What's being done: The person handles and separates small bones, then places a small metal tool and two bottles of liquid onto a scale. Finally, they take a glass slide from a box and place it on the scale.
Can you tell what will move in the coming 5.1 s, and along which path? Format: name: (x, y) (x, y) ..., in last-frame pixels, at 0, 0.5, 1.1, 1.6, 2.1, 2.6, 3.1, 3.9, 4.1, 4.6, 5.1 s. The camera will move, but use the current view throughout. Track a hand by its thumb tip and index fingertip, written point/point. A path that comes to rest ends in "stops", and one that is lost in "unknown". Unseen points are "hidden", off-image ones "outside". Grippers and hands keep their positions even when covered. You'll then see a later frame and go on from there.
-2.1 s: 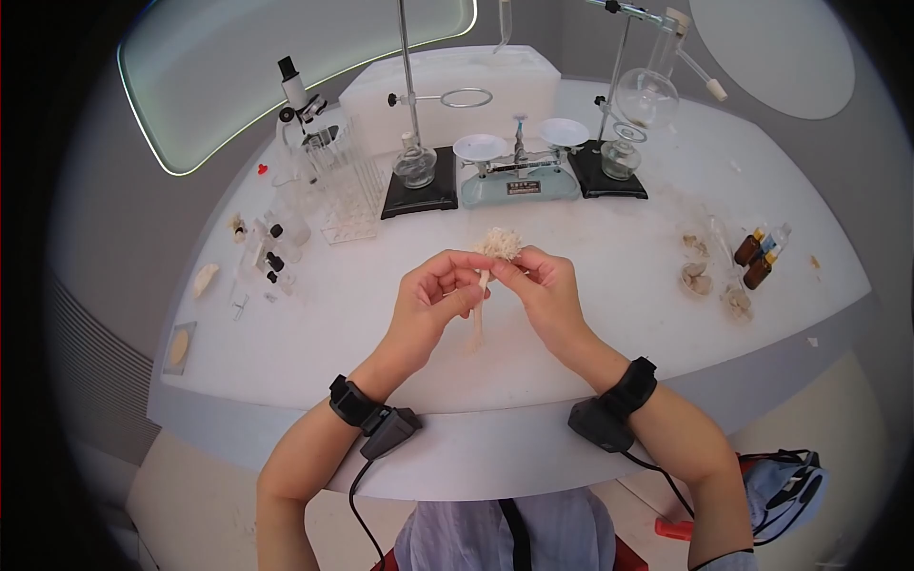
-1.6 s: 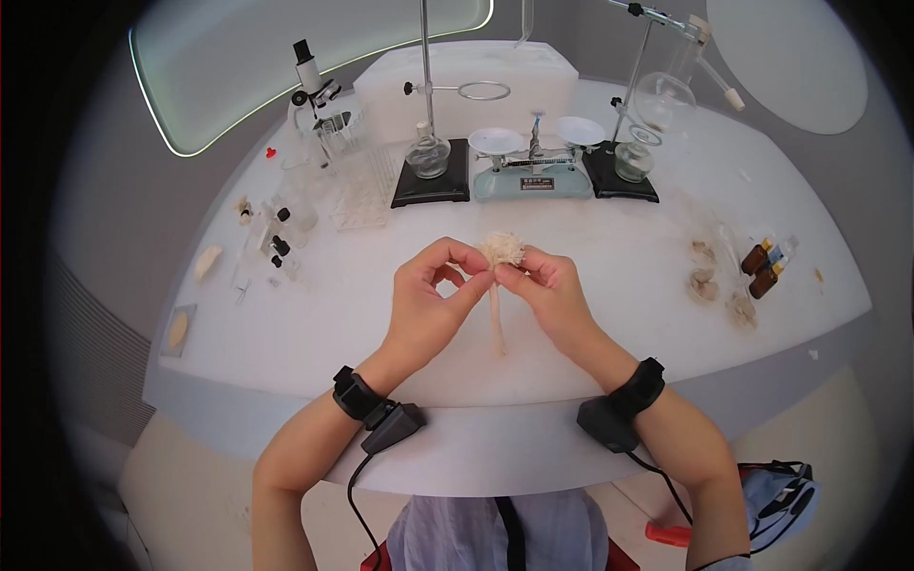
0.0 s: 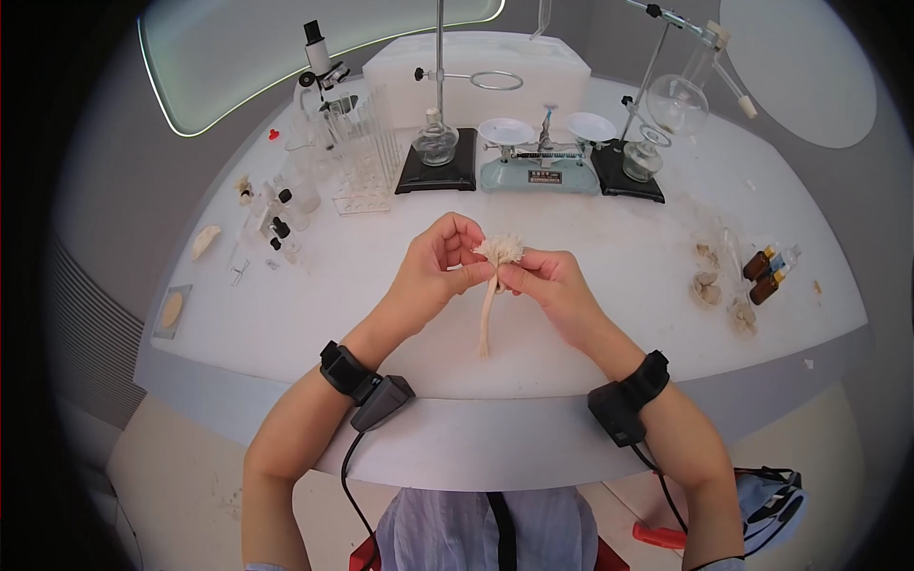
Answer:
bundle of pale, thin bone-like strands: (498, 260) (498, 269) (525, 249) (519, 245) (513, 251) (502, 262) (497, 272) (503, 270) (506, 271) (516, 266) (521, 258)
left hand: (491, 272)/(486, 241) (484, 280)/(486, 231) (511, 284)/(503, 251) (472, 244)/(477, 234) (490, 259)/(494, 252) (483, 266)/(483, 234) (485, 281)/(501, 227) (483, 274)/(504, 246) (482, 275)/(498, 256) (486, 266)/(496, 260) (499, 263)/(509, 253)
right hand: (503, 268)/(490, 271) (491, 288)/(487, 275) (518, 260)/(513, 242) (516, 258)/(516, 244) (509, 264)/(509, 252) (505, 274)/(505, 264) (498, 286)/(493, 266) (487, 289)/(488, 267) (489, 283)/(491, 266) (493, 276)/(496, 261) (503, 262)/(503, 254)

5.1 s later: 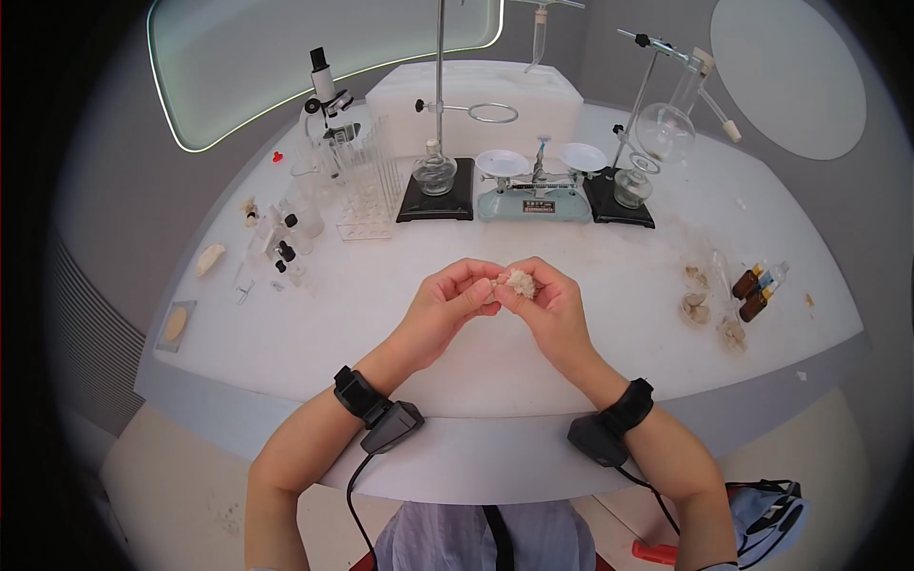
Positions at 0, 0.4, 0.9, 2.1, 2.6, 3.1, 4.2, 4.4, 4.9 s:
bundle of pale, thin bone-like strands: (516, 285) (512, 284) (512, 288) (505, 289) (504, 292) (500, 300) (487, 304) (486, 304) (498, 291)
left hand: (495, 290)/(504, 280) (497, 302)/(506, 283) (486, 288)/(502, 283) (485, 296)/(496, 276) (491, 308)/(499, 274) (514, 325)/(505, 279) (496, 314)/(490, 293) (495, 306)/(490, 293) (495, 306)/(486, 272)
right hand: (498, 289)/(499, 282) (502, 287)/(500, 282) (493, 295)/(496, 286) (502, 303)/(505, 291) (505, 302)/(505, 286) (507, 313)/(506, 289) (497, 312)/(496, 299) (497, 310)/(496, 294) (510, 297)/(503, 276)

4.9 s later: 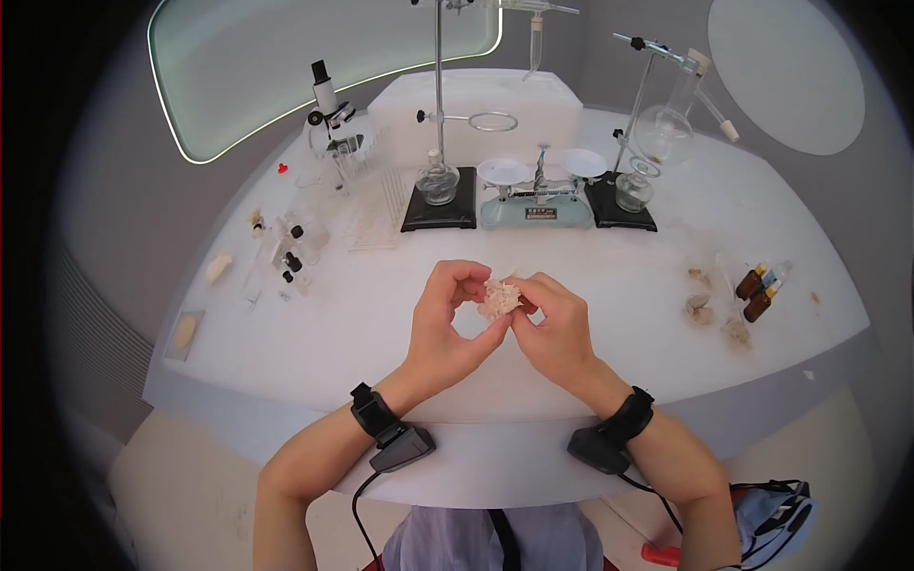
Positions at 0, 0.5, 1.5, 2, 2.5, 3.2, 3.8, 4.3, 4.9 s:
bundle of pale, thin bone-like strands: (500, 298) (508, 294) (523, 277) (518, 279) (524, 276) (503, 297) (509, 287) (504, 296) (502, 296)
left hand: (498, 313)/(488, 280) (484, 303)/(486, 284) (468, 288)/(467, 284) (476, 283)/(475, 279) (481, 298)/(482, 292) (482, 291)/(492, 284) (481, 297)/(486, 287) (488, 302)/(493, 283) (487, 299)/(487, 293)
right hand: (513, 304)/(505, 283) (503, 304)/(499, 292) (515, 281)/(509, 273) (509, 287)/(501, 277) (515, 282)/(503, 271) (498, 318)/(492, 303) (509, 304)/(505, 288) stops

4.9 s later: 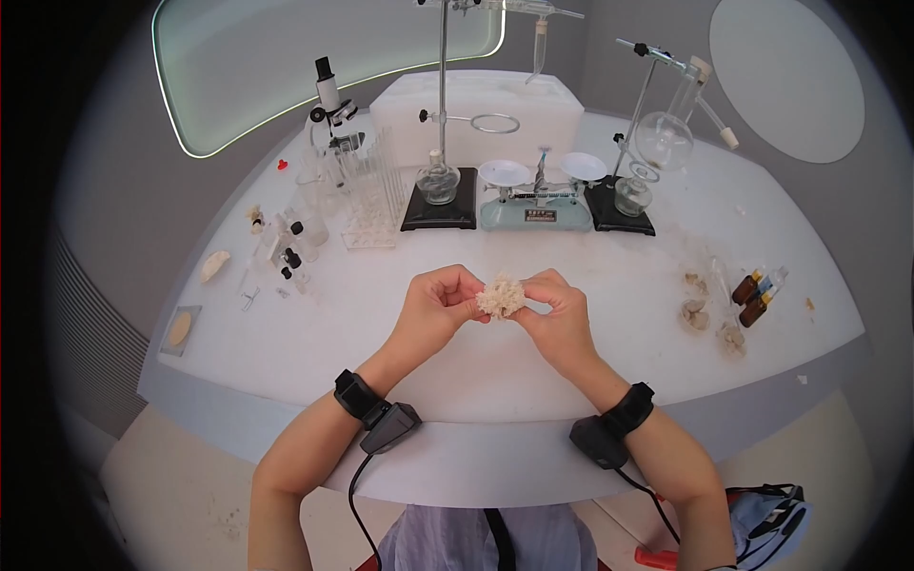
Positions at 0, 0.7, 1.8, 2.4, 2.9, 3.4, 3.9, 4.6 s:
bundle of pale, thin bone-like strands: (501, 297) (500, 304) (499, 318) (503, 329) (504, 322) (490, 285) stops
left hand: (486, 299)/(487, 293) (483, 306)/(489, 287) (501, 354)/(516, 331) (493, 353)/(525, 336) (505, 337)/(523, 351) (487, 302)/(500, 295) (481, 302)/(496, 279) (472, 276)/(479, 277)
right hand: (505, 308)/(505, 289) (505, 312)/(496, 299) (497, 338)/(499, 329) (501, 346)/(493, 352) (499, 338)/(490, 329) (503, 302)/(499, 268) (491, 308)/(492, 280) (517, 283)/(514, 266)

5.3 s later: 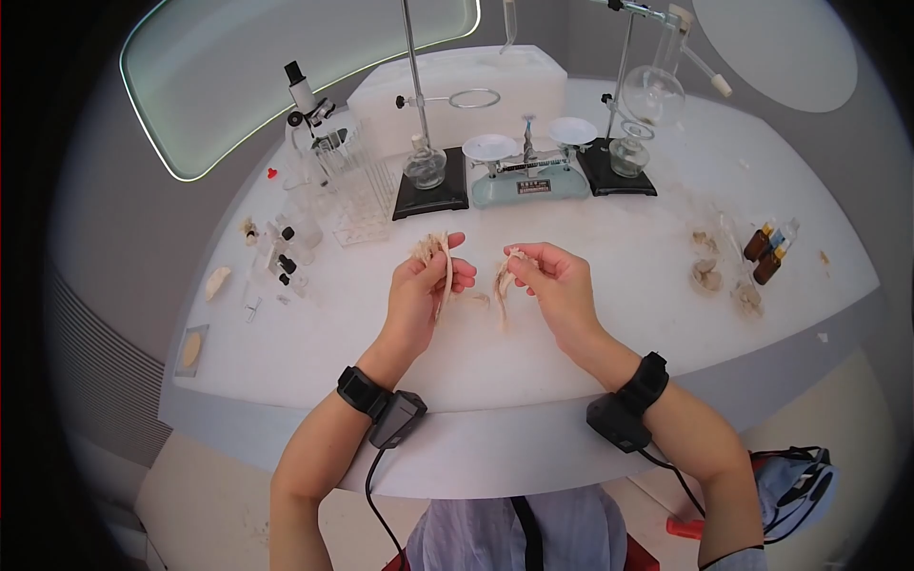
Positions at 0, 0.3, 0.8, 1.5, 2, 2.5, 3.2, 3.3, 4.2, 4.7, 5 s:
bundle of pale, thin bone-like strands: (443, 264) (451, 268) (483, 276) (497, 258) (484, 264) (485, 267) (425, 240) (445, 247) (353, 207) (212, 267) (220, 287)
left hand: (442, 247)/(462, 250) (454, 252)/(461, 251) (478, 274)/(484, 249) (464, 266)/(468, 251) (489, 291)/(498, 282) (488, 263)/(507, 294) (435, 239)/(443, 251) (458, 247)/(464, 260) (372, 207)/(390, 232) (219, 266)/(219, 278) (232, 287)/(232, 298)
right hand: (512, 259)/(505, 251) (511, 256)/(505, 251) (490, 275)/(489, 265) (527, 242)/(523, 247) (511, 252)/(510, 249) (499, 271)/(496, 258) (493, 326)/(483, 319) (493, 316)/(484, 311) (495, 289)/(487, 288) (493, 293)/(486, 293) (492, 294)/(484, 294)

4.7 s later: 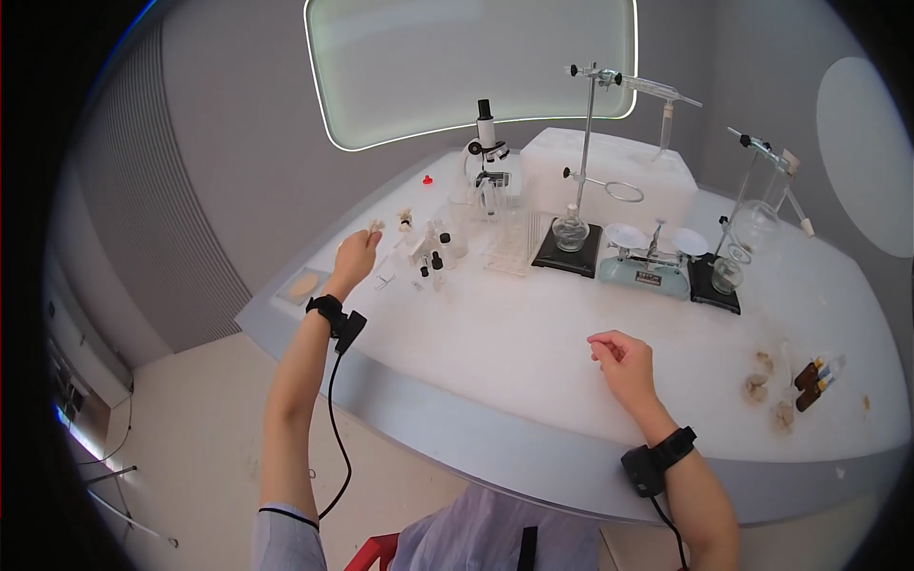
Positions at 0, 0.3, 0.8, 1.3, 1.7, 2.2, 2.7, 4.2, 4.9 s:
bundle of pale, thin bone-like strands: (373, 231) (365, 250) (382, 272) (474, 305) (603, 362) (374, 243) (389, 270) (412, 284) (412, 284)
small metal tool: (384, 277) (382, 277) (379, 277) (476, 321) (598, 372) (602, 343) stops
left hand: (377, 233)/(370, 243) (373, 255)/(367, 263) (382, 281)/(377, 275) (460, 311)/(465, 301) (588, 363)/(601, 352) (386, 245)/(373, 258) (387, 283)/(381, 279) (575, 353)/(576, 346) (573, 344)/(575, 339)
right hand: (596, 345)/(590, 343) (595, 345)/(589, 344) (594, 345)/(588, 343) (591, 341)/(582, 343) (610, 327)/(586, 339) (606, 331)/(591, 339) stops

